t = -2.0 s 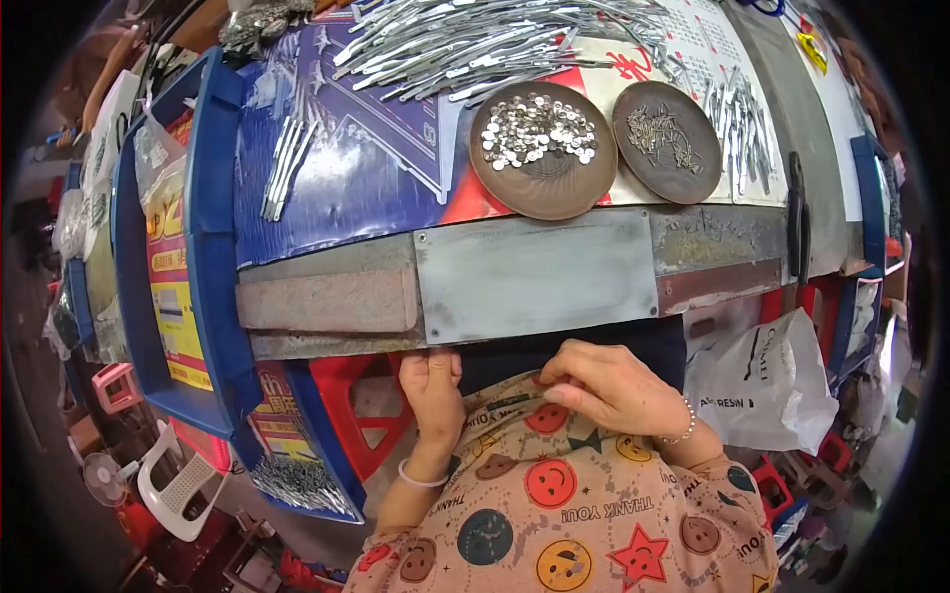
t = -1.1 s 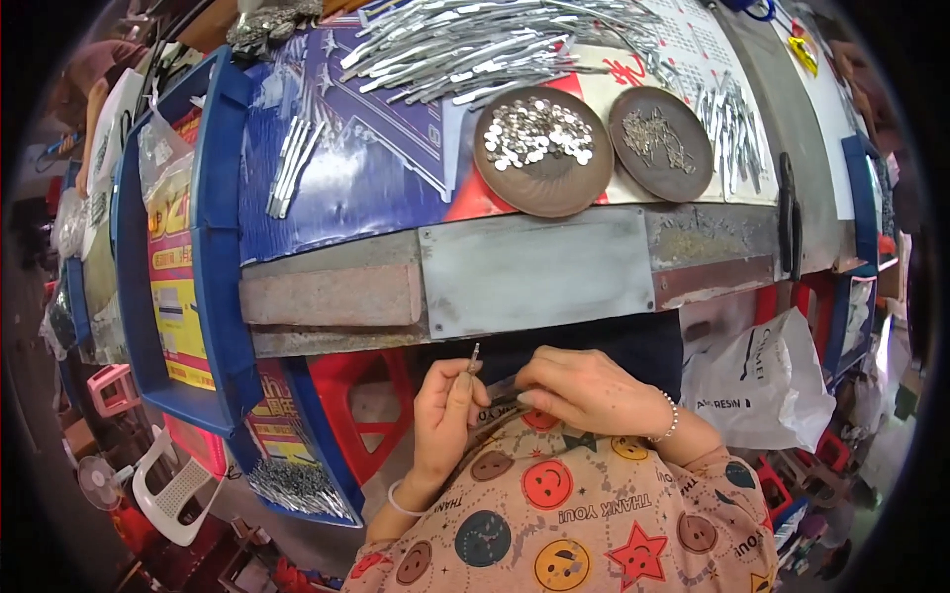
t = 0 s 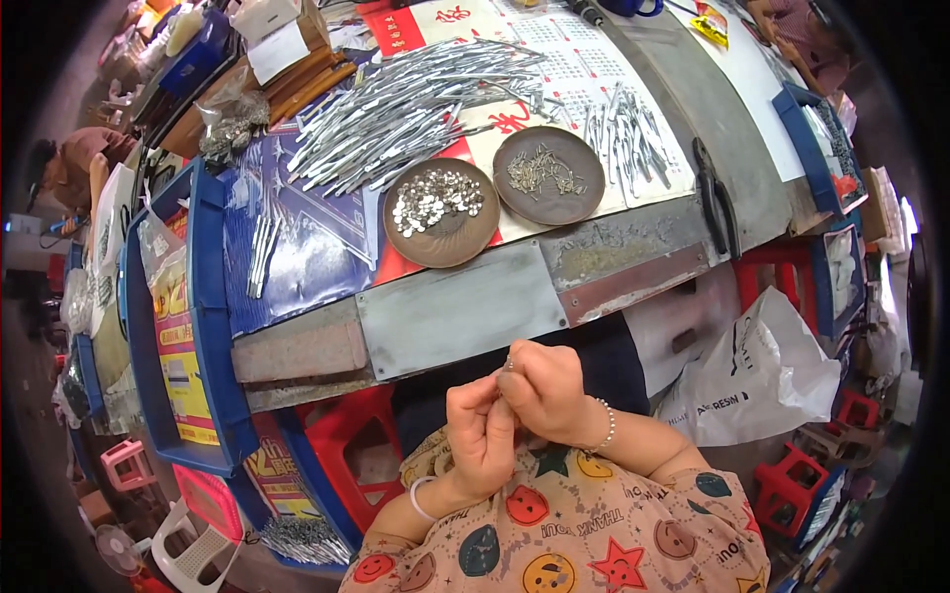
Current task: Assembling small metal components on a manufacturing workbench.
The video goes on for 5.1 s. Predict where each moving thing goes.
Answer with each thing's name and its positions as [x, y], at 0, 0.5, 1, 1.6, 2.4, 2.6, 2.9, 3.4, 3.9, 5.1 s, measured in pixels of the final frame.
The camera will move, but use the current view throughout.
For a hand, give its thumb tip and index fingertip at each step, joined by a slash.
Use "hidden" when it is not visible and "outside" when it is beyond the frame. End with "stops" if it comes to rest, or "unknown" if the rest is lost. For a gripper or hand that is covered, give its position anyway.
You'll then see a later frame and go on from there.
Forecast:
small silver metal fitting: hidden hidden hidden hidden hidden hidden [590, 67] [554, 205] [496, 376] [492, 342]
left hand: [510, 403]/[496, 379] [495, 405]/[483, 387] [275, 260]/[267, 250] [263, 241]/[239, 217] [455, 395]/[454, 368] [475, 398]/[476, 374] [484, 385]/[486, 355] [497, 354]/[495, 311] [495, 390]/[503, 359] [510, 346]/[500, 337]
right hand: [494, 383]/[511, 376] [492, 376]/[503, 379] [499, 389]/[506, 381] [536, 399]/[547, 384] [584, 113]/[577, 104] [569, 115]/[560, 97] [587, 86]/[582, 69] [543, 339]/[530, 309] [575, 99]/[570, 95] [538, 355]/[535, 338]

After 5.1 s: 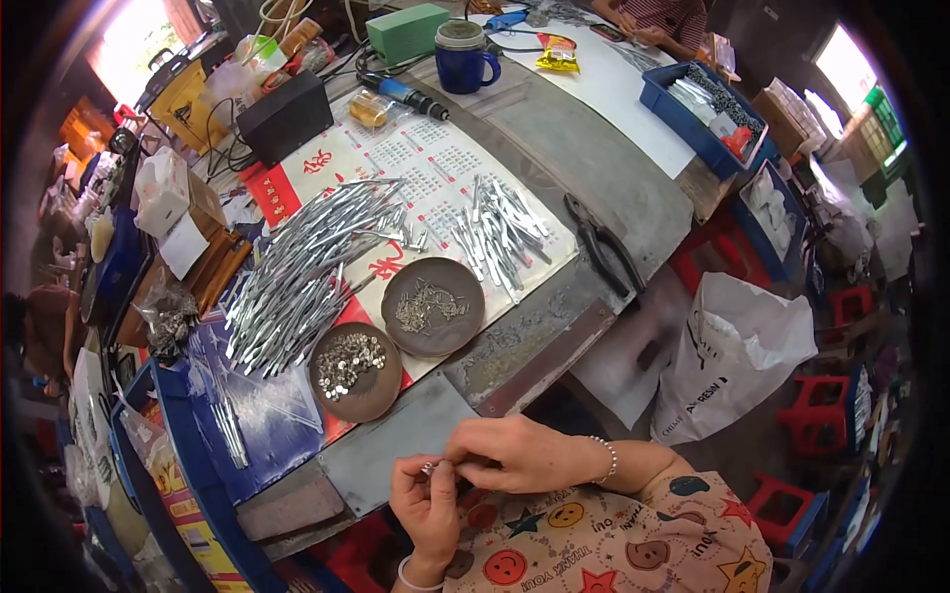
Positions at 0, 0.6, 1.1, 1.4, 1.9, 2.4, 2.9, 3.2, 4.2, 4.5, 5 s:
small silver metal fitting: [429, 468] [414, 491] [437, 495] [443, 503] [443, 505] [445, 504] [459, 505] [466, 504] hidden hidden [458, 505]
short silver metal piece: hidden [444, 486] [454, 483] [454, 492] [444, 495] [444, 497] [455, 498] [463, 499] hidden hidden hidden
left hand: [445, 467]/[435, 462] [427, 485]/[427, 482] [427, 498]/[440, 487] [433, 505]/[448, 502] [433, 507]/[449, 506] [439, 509]/[450, 506] [457, 511]/[460, 507] [467, 509]/[460, 502] [463, 501]/[484, 512] [463, 500]/[482, 509] [449, 507]/[468, 503]
right hand: [467, 469]/[459, 457] [454, 492]/[448, 479] [468, 477]/[465, 471] [467, 486]/[465, 478] [460, 491]/[454, 480] [463, 494]/[456, 483] [468, 507]/[463, 490] [459, 498]/[478, 493] [450, 494]/[474, 497] [449, 487]/[475, 494] [442, 488]/[468, 494]

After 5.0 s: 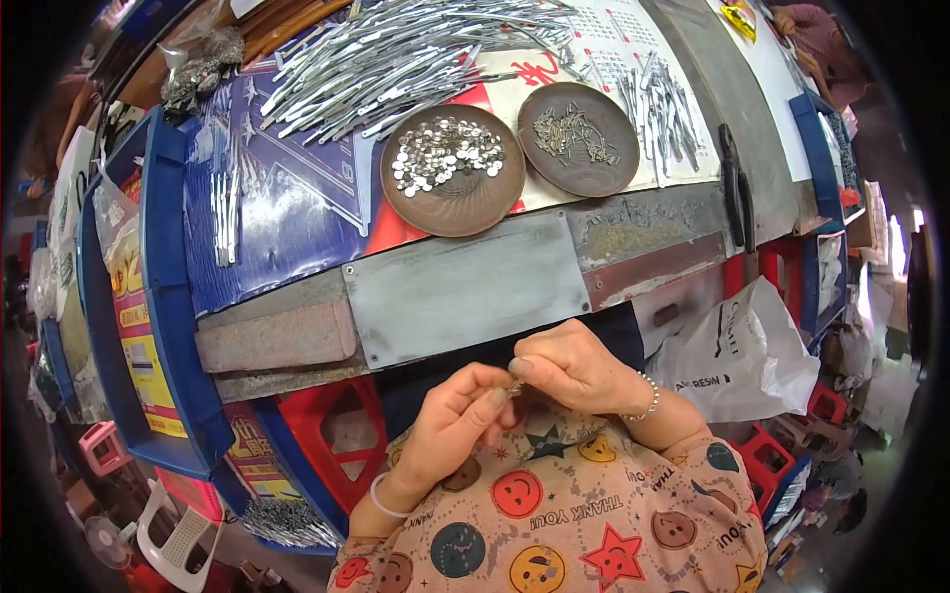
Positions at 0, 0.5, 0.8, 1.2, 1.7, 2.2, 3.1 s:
small silver metal fitting: [512, 391] [516, 391] [518, 391] [523, 383] [530, 370] [537, 357] [547, 387]
short silver metal piece: hidden hidden [526, 385] hidden hidden hidden [561, 363]
left hand: [499, 391]/[516, 392] [514, 416]/[518, 415] [510, 400]/[513, 393] [499, 374]/[498, 340] [513, 367]/[512, 336] [530, 378]/[520, 356] [525, 389]/[550, 378]
right hand: [515, 364]/[529, 381] [513, 398]/[535, 403] [530, 371]/[529, 385] [510, 365]/[518, 348] [517, 339]/[532, 344] [539, 338]/[542, 336] [586, 339]/[567, 363]

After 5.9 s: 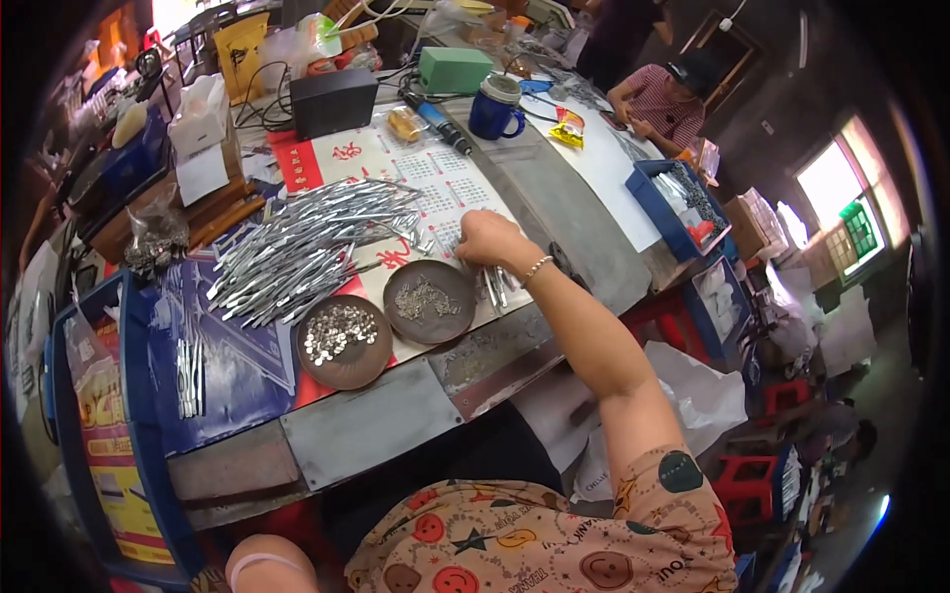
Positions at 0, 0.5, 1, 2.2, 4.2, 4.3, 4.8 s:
small silver metal fitting: hidden hidden [473, 338] [395, 485] [406, 463] [415, 461] [436, 471]
short silver metal piece: hidden hidden hidden hidden [461, 311] [472, 331] [454, 435]
right hand: [466, 250]/[471, 244] [454, 253]/[459, 243] [481, 366]/[484, 347] [427, 252]/[428, 250] [463, 321]/[471, 308] [474, 347]/[484, 331] [453, 443]/[444, 439]

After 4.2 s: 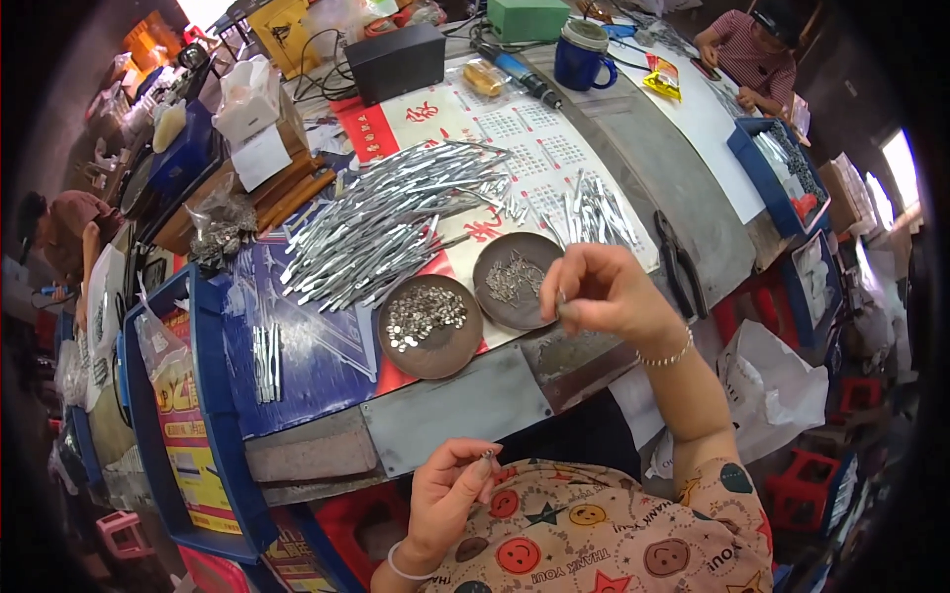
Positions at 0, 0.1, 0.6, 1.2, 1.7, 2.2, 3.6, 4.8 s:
small silver metal fitting: [488, 455] [498, 454] [518, 465] [515, 480] [514, 482] [526, 483] hidden [480, 462]
short silver metal piece: [561, 301] [571, 323] [541, 433] [524, 455] [526, 467] hidden hidden hidden
left hand: [483, 466]/[493, 449] [491, 465]/[500, 448] [510, 474]/[513, 462] [506, 484]/[511, 478] [509, 485]/[510, 481] [525, 487]/[519, 478] [413, 477]/[424, 489] [484, 488]/[472, 467]
right hand: [563, 313]/[572, 298] [572, 341]/[585, 324] [538, 442]/[530, 436] [528, 451]/[519, 452] [520, 480]/[522, 472] [529, 471]/[550, 475] [479, 509]/[490, 493] [478, 479]/[486, 467]

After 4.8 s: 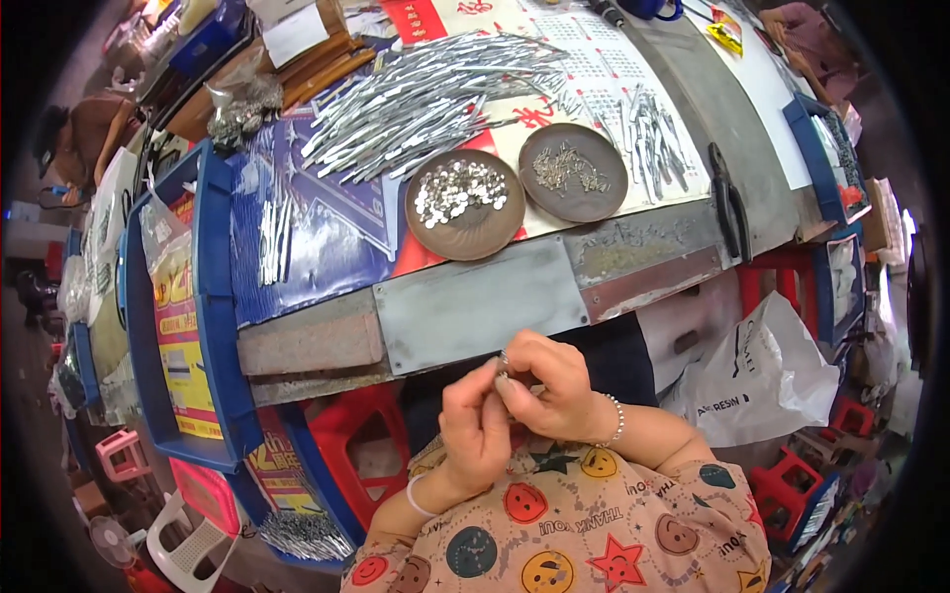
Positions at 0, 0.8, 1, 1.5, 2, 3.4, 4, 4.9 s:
small silver metal fitting: hidden hidden hidden hidden hidden [506, 360] [520, 359] [540, 381]
short silver metal piece: hidden hidden hidden hidden hidden hidden [608, 246] [553, 362]
left hand: [501, 398]/[492, 370] [494, 387]/[482, 366] [340, 295]/[337, 280] [273, 250]/[256, 228] [476, 361]/[473, 325] [499, 380]/[505, 355] [513, 374]/[531, 358] [535, 392]/[542, 370]
right hand: [498, 384]/[509, 371] [525, 365]/[523, 370] [541, 371]/[535, 373] [613, 328]/[622, 315] [603, 126]/[585, 93] [582, 118]/[581, 114] [612, 259]/[595, 229] [565, 357]/[559, 344]

